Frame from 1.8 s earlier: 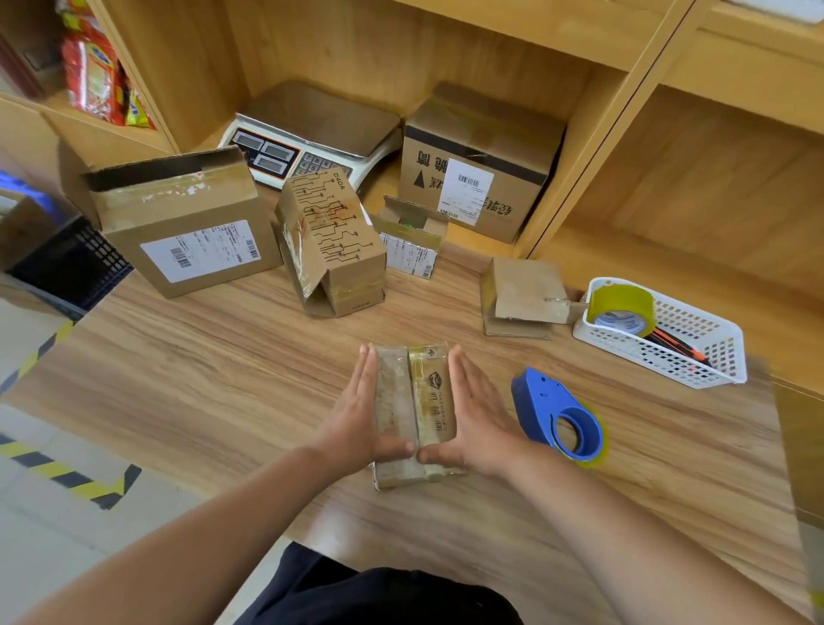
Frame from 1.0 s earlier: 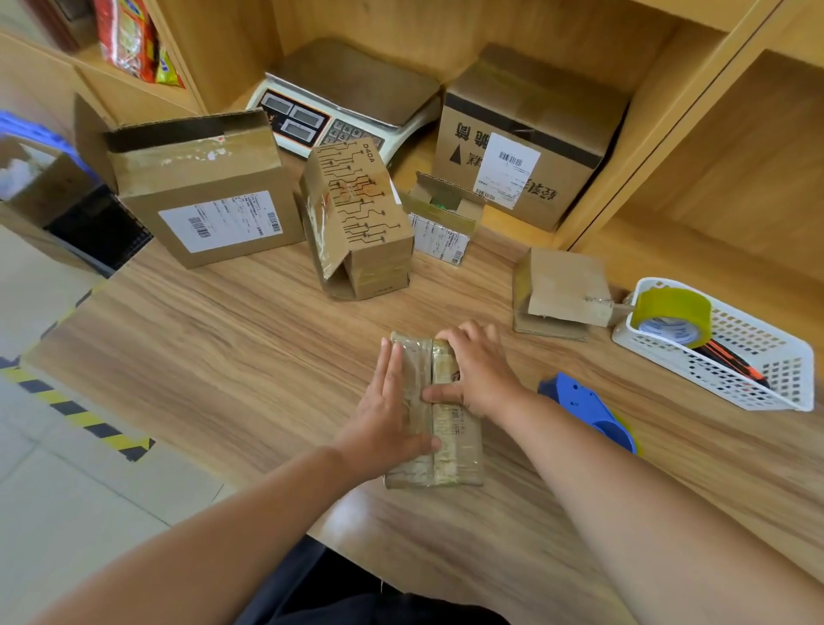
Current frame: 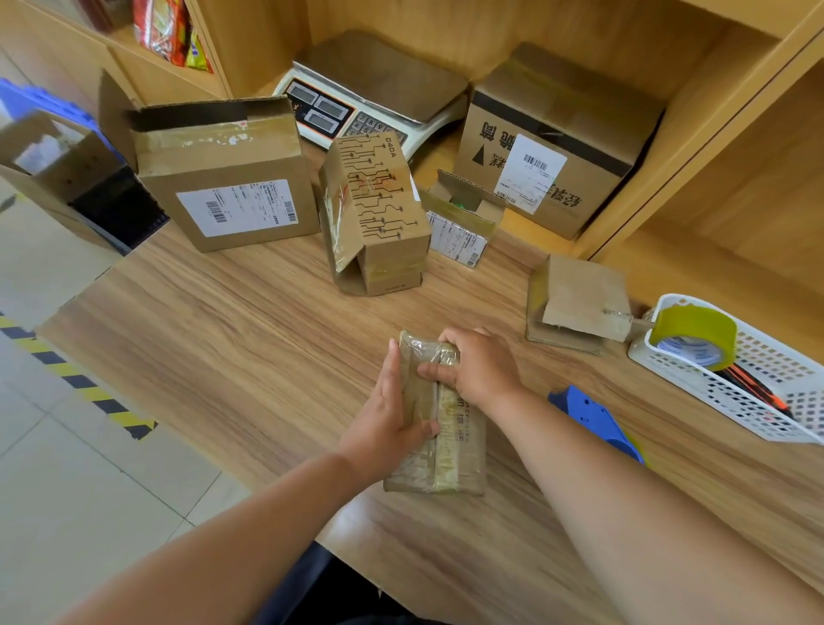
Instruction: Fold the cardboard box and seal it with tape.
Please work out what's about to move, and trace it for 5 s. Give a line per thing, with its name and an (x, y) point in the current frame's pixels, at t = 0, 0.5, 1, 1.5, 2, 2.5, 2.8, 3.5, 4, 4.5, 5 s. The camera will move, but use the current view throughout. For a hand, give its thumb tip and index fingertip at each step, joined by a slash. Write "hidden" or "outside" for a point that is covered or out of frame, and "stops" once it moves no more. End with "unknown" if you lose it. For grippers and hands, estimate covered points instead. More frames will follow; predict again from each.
small taped cardboard box: (436, 415) (438, 417) (439, 417) (436, 419) (438, 416) (456, 353) (456, 380) (452, 381) (451, 385) (446, 393) (457, 360)
left hand: (441, 424)/(393, 338) (426, 406)/(394, 340) (423, 404)/(395, 340) (447, 354)/(424, 314) (425, 327)/(438, 335) (447, 306)/(443, 265) (440, 386)/(440, 285) (474, 338)/(475, 312) (467, 307)/(464, 320) (480, 331)/(471, 330) (457, 360)/(459, 350)
right hand: (410, 363)/(438, 356) (434, 336)/(442, 358) (436, 405)/(438, 336) (445, 348)/(442, 345) (448, 343)/(444, 348) (467, 352)/(466, 336) (448, 394)/(503, 313) (465, 350)/(489, 335) (475, 335)/(490, 337) (481, 332)/(474, 342) (469, 356)/(465, 355)

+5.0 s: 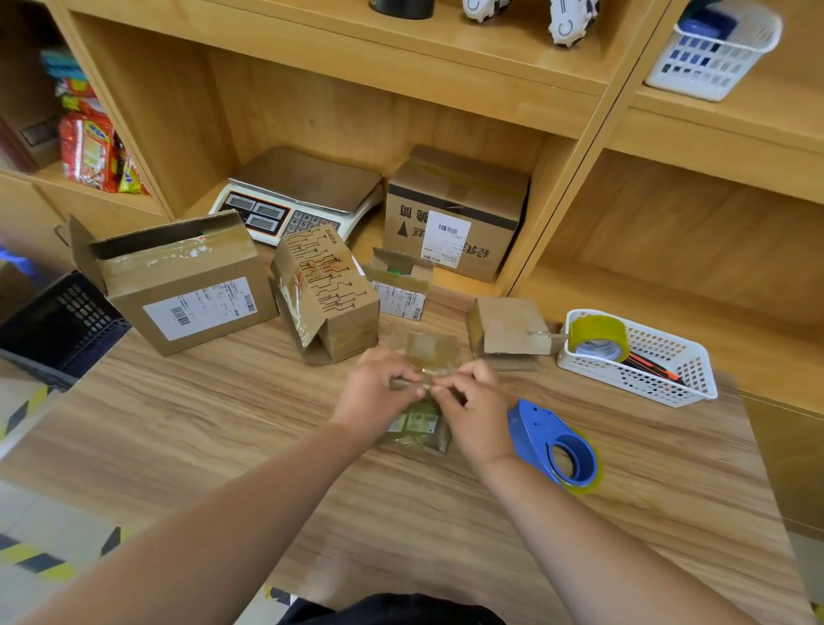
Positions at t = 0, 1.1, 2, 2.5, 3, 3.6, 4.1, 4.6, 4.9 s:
small taped cardboard box: (424, 392) (404, 404) (406, 405) (393, 391) (393, 387) (394, 392) (392, 392) (395, 393) (398, 395)
left hand: (423, 392)/(424, 382) (395, 424)/(373, 379) (392, 423)/(384, 373) (364, 379)/(329, 345) (383, 374)/(322, 364) (334, 370)/(329, 370) (334, 377)/(338, 386) (370, 394)/(357, 387) (365, 394)/(355, 388)
right hand: (433, 386)/(429, 387) (399, 419)/(428, 366) (407, 392)/(433, 356) (431, 368)/(450, 381) (410, 360)/(448, 360) (443, 356)/(446, 363) (420, 369)/(452, 366) (423, 370)/(453, 371) (434, 376)/(458, 373)

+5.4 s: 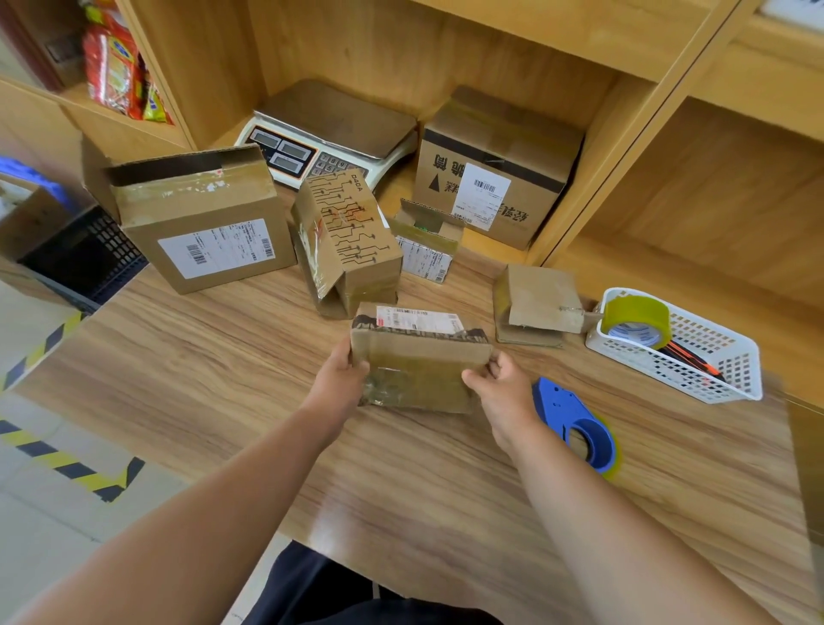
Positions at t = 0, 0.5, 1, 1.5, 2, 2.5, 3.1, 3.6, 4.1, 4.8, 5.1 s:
small taped cardboard box: (418, 360) (416, 381) (416, 368) (408, 378) (407, 377) (402, 374) (408, 377) (408, 379) stops
left hand: (363, 365)/(371, 335) (378, 357)/(377, 371) (366, 385)/(371, 348) (383, 346)/(371, 358) (376, 339)/(366, 363) (390, 351)/(365, 364) (364, 333)/(369, 355) (370, 327)/(369, 348) (404, 374)/(348, 357) (382, 419)/(371, 377) (354, 349)/(354, 358)
right hand: (465, 376)/(470, 351) (458, 372)/(451, 377) (451, 398)/(459, 372) (451, 362)/(455, 372) (444, 353)/(451, 377) (419, 348)/(472, 370) (467, 353)/(459, 377) (461, 350)/(451, 375) (423, 372)/(483, 370) (419, 407)/(450, 384) (443, 396)/(457, 376)

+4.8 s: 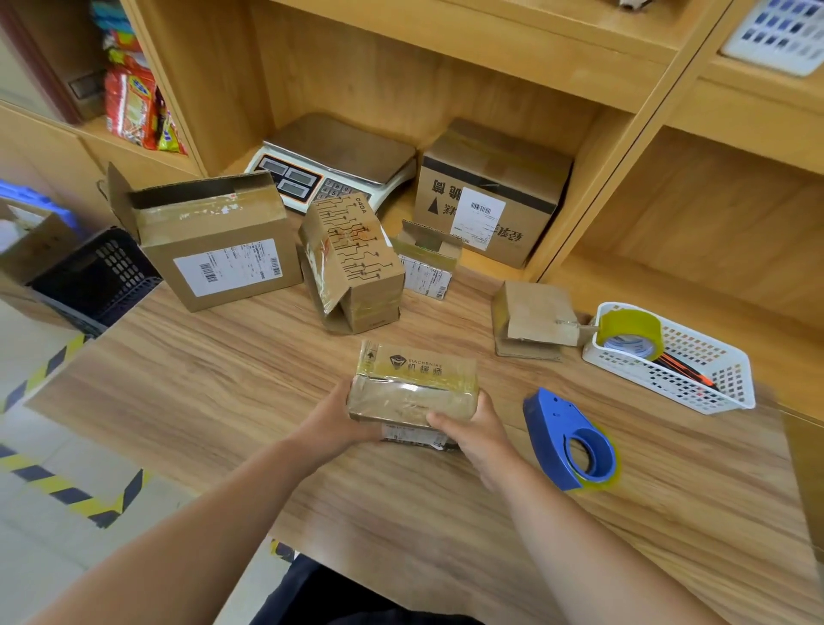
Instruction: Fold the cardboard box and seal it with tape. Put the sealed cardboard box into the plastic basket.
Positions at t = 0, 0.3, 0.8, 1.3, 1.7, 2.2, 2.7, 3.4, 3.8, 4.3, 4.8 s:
small taped cardboard box: (412, 394) (410, 392) (417, 389) (417, 374) (416, 372) (416, 375) (411, 379) (401, 399) (387, 395) (334, 405) outside
left hand: (388, 427)/(377, 387) (361, 359)/(361, 368) (380, 396)/(373, 357) (393, 366)/(359, 358) (407, 370)/(363, 366) (378, 357)/(363, 372) (352, 358)/(364, 361) (339, 396)/(353, 364) (327, 390)/(327, 383) (280, 421)/(280, 399) outside
right hand: (423, 415)/(453, 394) (446, 404)/(460, 385) (471, 366)/(470, 393) (420, 372)/(477, 377) (424, 368)/(475, 379) (451, 368)/(479, 374) (456, 378)/(462, 369) (450, 405)/(452, 378) (446, 380)/(454, 384) (379, 402)/(381, 392) (58, 401)/(48, 393)

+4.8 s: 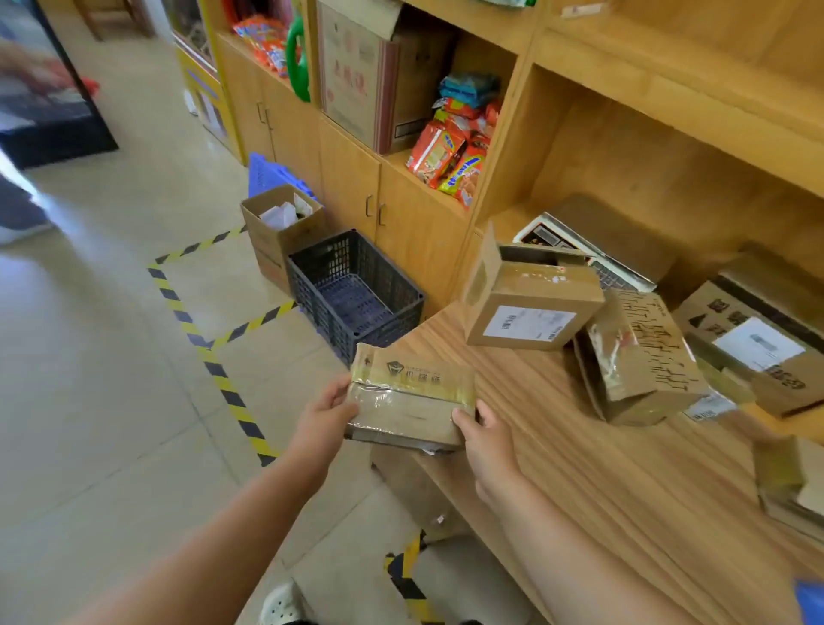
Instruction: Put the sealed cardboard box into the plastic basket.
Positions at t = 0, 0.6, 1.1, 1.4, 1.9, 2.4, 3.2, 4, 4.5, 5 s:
small taped cardboard box: (409, 398) (287, 304) (294, 213) (305, 194) (317, 198) (340, 265) (354, 272) (339, 227) stops
left hand: (356, 409)/(368, 381) (237, 302)/(250, 282) (259, 201)/(267, 195) (274, 181)/(285, 176) (299, 185)/(308, 181) (327, 256)/(332, 250) (344, 277)/(350, 265) (337, 167)/(342, 172) (329, 109)/(340, 119) (335, 143)/(351, 153)
right hand: (454, 412)/(447, 402) (331, 328)/(325, 317) (322, 234)/(323, 227) (334, 211)/(344, 214) (323, 221)/(345, 228) (338, 281)/(356, 285) (351, 279)/(360, 280) (347, 175)/(347, 179) (335, 126)/(339, 129) (343, 149)/(333, 138)

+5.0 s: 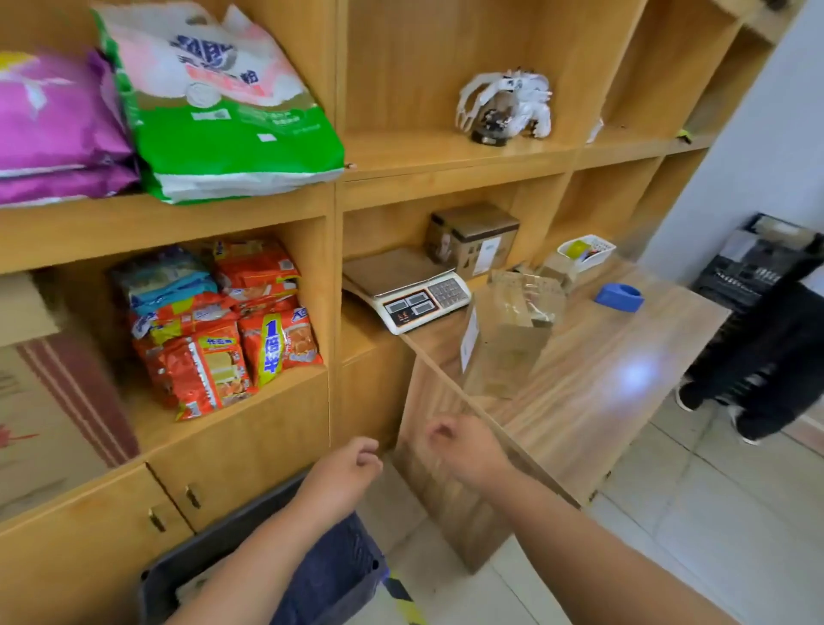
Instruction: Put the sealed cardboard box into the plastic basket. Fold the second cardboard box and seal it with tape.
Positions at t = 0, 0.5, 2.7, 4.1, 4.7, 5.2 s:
cardboard box with black line pattern: (530, 295) (530, 295) (535, 290) (566, 293) (600, 292) (610, 299)
left hand: (377, 459)/(380, 442) (603, 431)/(604, 422) (557, 317)/(548, 318) (565, 309)/(545, 303) (590, 296)/(581, 291) (599, 302)/(595, 295)
right hand: (429, 436)/(417, 446) (647, 423)/(650, 425) (595, 291)/(599, 290) (589, 298)/(574, 287) (604, 282)/(593, 273) (609, 280)/(595, 278)

